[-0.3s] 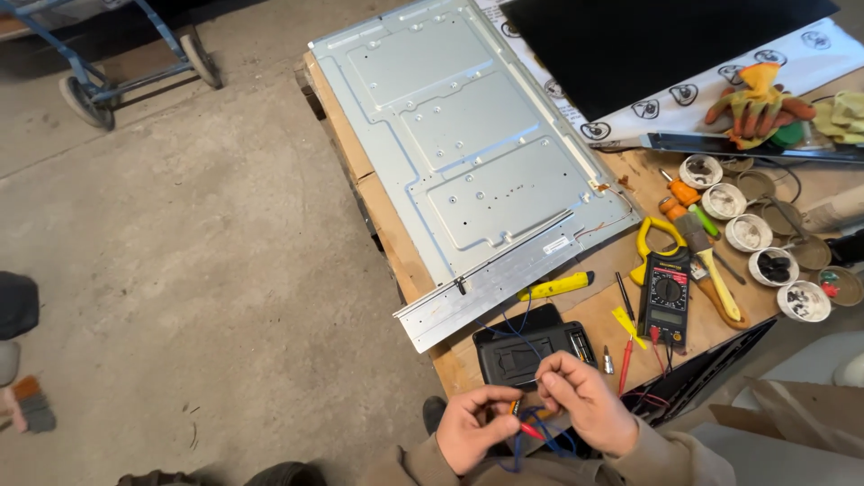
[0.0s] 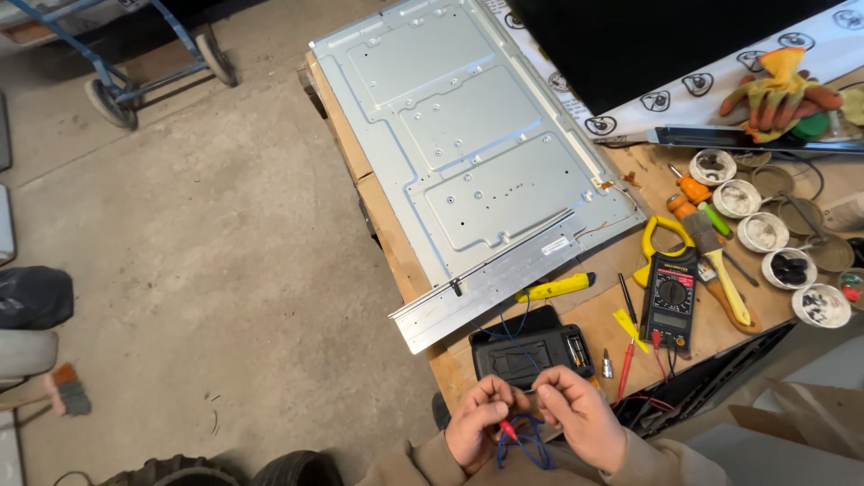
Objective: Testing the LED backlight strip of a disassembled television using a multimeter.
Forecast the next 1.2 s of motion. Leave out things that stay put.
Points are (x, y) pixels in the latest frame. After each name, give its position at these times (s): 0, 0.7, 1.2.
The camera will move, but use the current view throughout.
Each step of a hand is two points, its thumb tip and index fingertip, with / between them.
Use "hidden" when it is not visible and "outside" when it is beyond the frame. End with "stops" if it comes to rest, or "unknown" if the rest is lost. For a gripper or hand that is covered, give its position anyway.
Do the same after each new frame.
left hand: (504, 407)/(509, 399) (522, 392)/(519, 393) (524, 396)/(519, 397)
right hand: (546, 389)/(540, 391) (540, 409)/(526, 388) (541, 407)/(529, 387)

